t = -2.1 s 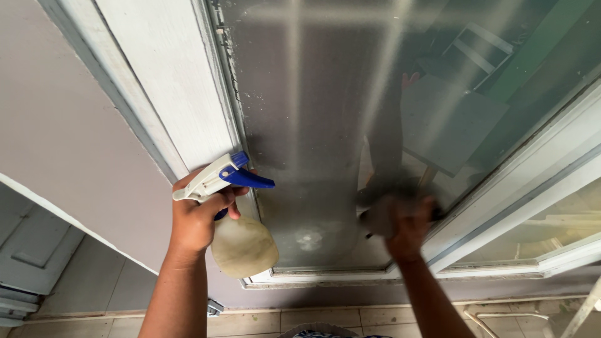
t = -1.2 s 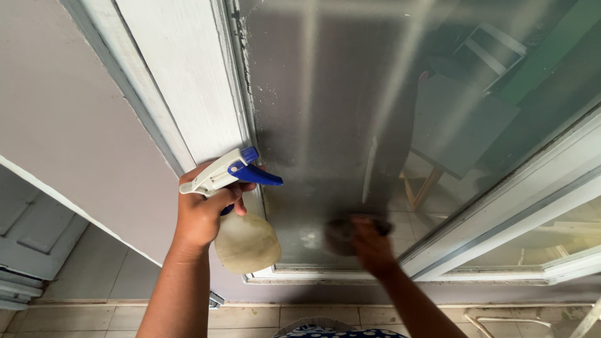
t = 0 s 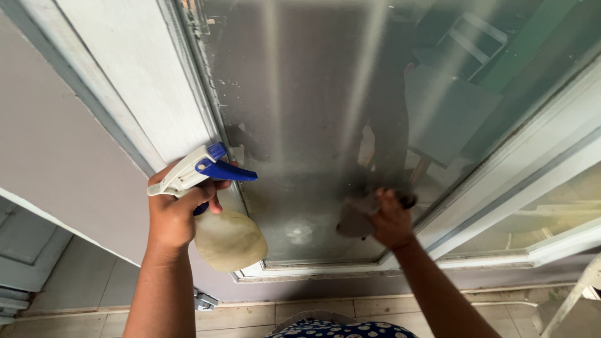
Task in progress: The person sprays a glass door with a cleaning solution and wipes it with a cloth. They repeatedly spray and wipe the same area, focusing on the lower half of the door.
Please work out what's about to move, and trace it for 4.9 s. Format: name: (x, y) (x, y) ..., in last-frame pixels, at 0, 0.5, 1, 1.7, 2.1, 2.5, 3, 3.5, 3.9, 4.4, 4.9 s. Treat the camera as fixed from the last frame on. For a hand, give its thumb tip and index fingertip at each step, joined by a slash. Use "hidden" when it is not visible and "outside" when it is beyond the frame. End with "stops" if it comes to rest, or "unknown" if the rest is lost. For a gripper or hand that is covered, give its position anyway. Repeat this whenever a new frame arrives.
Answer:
spray bottle with blue and white trigger: (220, 222) (214, 226) (205, 226) (210, 224) (209, 226) (209, 224) (212, 224) (215, 221) (216, 217) (214, 215) (216, 223)
gray cleaning cloth: (368, 214) (566, 29) outside (315, 234) (331, 226) (462, 53) (364, 194) (363, 237) (412, 160) (509, 28) (390, 214)
left hand: (201, 195)/(215, 166) (201, 195)/(216, 167) (200, 194)/(218, 169) (194, 191)/(208, 167) (192, 192)/(206, 164) (192, 191)/(208, 157) (192, 192)/(208, 161) (192, 190)/(206, 163) (191, 189)/(206, 163) (190, 189)/(204, 162) (194, 192)/(208, 166)
right hand: (359, 217)/(359, 207) (523, 60)/(600, 1) outside (323, 241)/(310, 238) (332, 233)/(317, 225) (465, 69)/(466, 24) (366, 204)/(362, 197) (376, 245)/(360, 239) (407, 161)/(418, 145) (521, 49)/outside (384, 217)/(393, 213)

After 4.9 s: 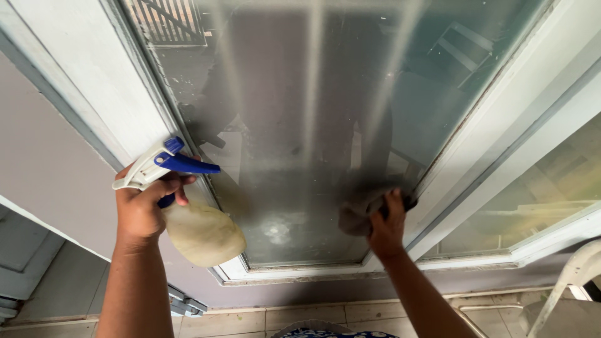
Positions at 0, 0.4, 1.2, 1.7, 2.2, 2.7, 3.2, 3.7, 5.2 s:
spray bottle with blue and white trigger: (189, 216) (185, 218) (169, 216) (165, 213) (166, 209) (168, 209) (165, 208) (172, 206) (170, 214)
gray cleaning cloth: (369, 211) (383, 179) (232, 117) (392, 138) (275, 213) (391, 184) (279, 238) (382, 210) outside
left hand: (167, 186)/(181, 163) (165, 187)/(179, 159) (161, 184)/(175, 163) (164, 182)/(181, 162) (162, 183)/(180, 160) (165, 181)/(181, 157) (161, 179)/(178, 156) (162, 179)/(178, 160) (152, 188)/(175, 156)
right hand: (363, 214)/(372, 210) (370, 182)/(392, 169) (245, 132)/(215, 115) (370, 143)/(400, 121) (281, 220)/(278, 217) (368, 185)/(395, 174) (285, 246)/(274, 240) (378, 210)/(382, 199) outside

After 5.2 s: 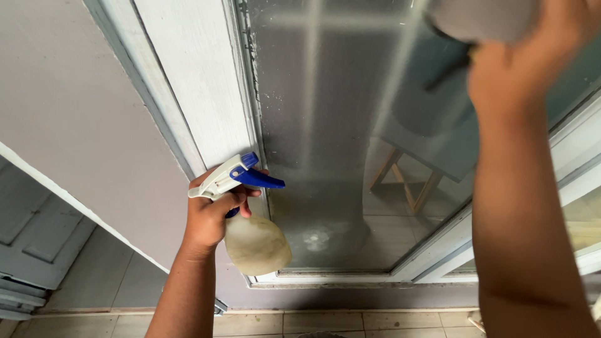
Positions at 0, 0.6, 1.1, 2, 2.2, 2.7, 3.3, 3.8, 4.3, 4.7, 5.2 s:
spray bottle with blue and white trigger: (246, 226) (249, 223) (251, 225) (360, 265) (382, 272) (410, 284) (449, 287) (444, 251) (420, 270) (432, 271) (428, 276)
gray cleaning cloth: (484, 19) (404, 172) (428, 188) (408, 196) (414, 181) (428, 195) (396, 238) (388, 237) (373, 261) (355, 237) (355, 252)
left hand: (231, 200)/(252, 169) (233, 196)/(249, 167) (235, 199)/(249, 169) (365, 241)/(378, 195) (382, 240)/(398, 196) (433, 260)/(419, 204) (371, 220)/(390, 201) (356, 217)/(336, 209) (338, 231)/(395, 231) (340, 237)/(359, 222) (343, 245)/(361, 234)
right hand: (509, 19)/outside (392, 175)/(409, 153) (421, 194)/(440, 173) (394, 247)/(432, 209) (372, 281)/(444, 237) (388, 275)/(426, 216) (424, 273)/(451, 208) (419, 235)/(450, 184) (389, 268)/(397, 202) (398, 275)/(410, 202) (404, 278)/(398, 207)

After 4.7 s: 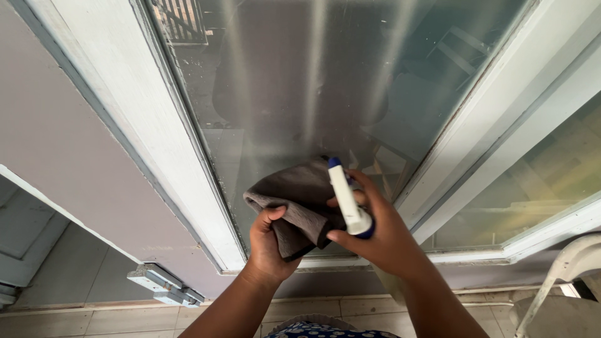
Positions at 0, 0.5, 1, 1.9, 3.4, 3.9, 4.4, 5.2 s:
spray bottle with blue and white trigger: (363, 233) (358, 237) (349, 261) (366, 217) (398, 214) (442, 201) (469, 169) (466, 162)
gray cleaning cloth: (296, 207) (296, 221) (292, 218) (227, 169) (225, 157) (236, 30) (259, 29) (255, 42)
left hand: (281, 207)/(307, 196) (285, 214)/(312, 208) (270, 213)/(309, 204) (262, 176)/(225, 144) (254, 172)/(224, 137) (252, 73)/(224, 16) (265, 78)/(244, 24) (264, 76)/(242, 24)
right hand: (330, 238)/(347, 171) (335, 239)/(332, 175) (319, 278)/(317, 203) (357, 199)/(355, 138) (413, 186)/(411, 138) (436, 170)/(464, 133) (464, 125)/(498, 105) (533, 104)/(496, 131)

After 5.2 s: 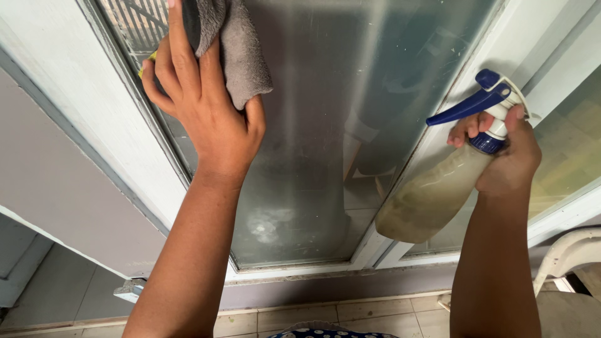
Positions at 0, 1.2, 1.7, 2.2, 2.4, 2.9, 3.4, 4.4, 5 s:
spray bottle with blue and white trigger: (457, 171) (455, 165) (453, 166) (452, 167) (458, 171) (458, 170) (454, 170) (452, 158) (451, 170)
gray cleaning cloth: (230, 54) (342, 64) (248, 97) (373, 58) (434, 39) (303, 89) (457, 34) (236, 81) (272, 109)
left hand: (242, 89)/(215, 36) (338, 93)/(342, 70) (258, 131)/(248, 106) unknown
right hand: (524, 111)/(487, 139) (534, 112)/(490, 139) (530, 114)/(487, 138) (536, 112)/(480, 123) (535, 116)/(481, 119) (533, 116)/(481, 111) (529, 116)/(475, 122) (529, 111)/(485, 123) (522, 104)/(490, 127)

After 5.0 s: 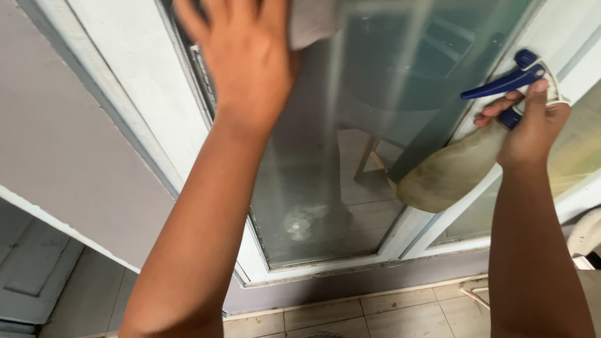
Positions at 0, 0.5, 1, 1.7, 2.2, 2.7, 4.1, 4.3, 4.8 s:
spray bottle with blue and white trigger: (476, 150) (479, 151) (482, 151) (480, 150) (480, 150) (474, 150) (481, 155) (483, 155) (488, 157)
gray cleaning cloth: (310, 105) (333, 121) (332, 94) (330, 48) (332, 189) (303, 82) (446, 37) (449, 75) (353, 131)
right hand: (542, 83)/(511, 107) (544, 82)/(513, 105) (543, 86)/(516, 106) (543, 85)/(515, 107) (540, 81)/(508, 105) (525, 85)/(496, 105) (536, 84)/(503, 105) (537, 84)/(504, 106) (558, 88)/(511, 110)

